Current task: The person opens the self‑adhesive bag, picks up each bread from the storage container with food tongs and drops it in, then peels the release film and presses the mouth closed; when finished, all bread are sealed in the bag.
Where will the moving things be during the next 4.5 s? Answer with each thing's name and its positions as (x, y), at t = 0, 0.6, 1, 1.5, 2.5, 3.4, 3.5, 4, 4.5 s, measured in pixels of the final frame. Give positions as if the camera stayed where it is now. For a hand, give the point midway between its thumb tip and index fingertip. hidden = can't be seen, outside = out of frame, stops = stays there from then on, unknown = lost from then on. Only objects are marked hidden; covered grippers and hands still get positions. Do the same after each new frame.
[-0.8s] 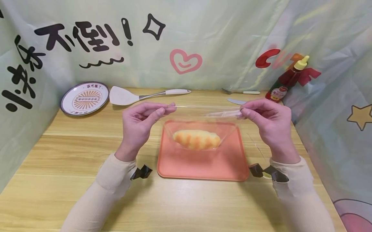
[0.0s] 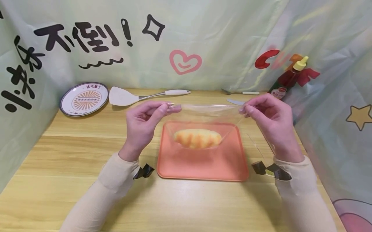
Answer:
clear plastic bag with bread inside: (200, 129) (193, 130) (190, 131) (191, 137) (188, 136) (186, 136) (186, 136) (188, 134) (188, 134)
left hand: (172, 106) (178, 104) (179, 103) (190, 110) (178, 109) (168, 106) (167, 105) (162, 103) (160, 103)
right hand: (251, 107) (245, 111) (242, 109) (209, 110) (211, 115) (229, 115) (230, 114) (232, 117) (234, 119)

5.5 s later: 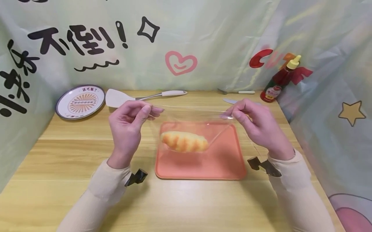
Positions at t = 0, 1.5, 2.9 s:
clear plastic bag with bread inside: (187, 131) (126, 145) hidden
left hand: (153, 107) (99, 112) unknown
right hand: (236, 114) (162, 120) unknown

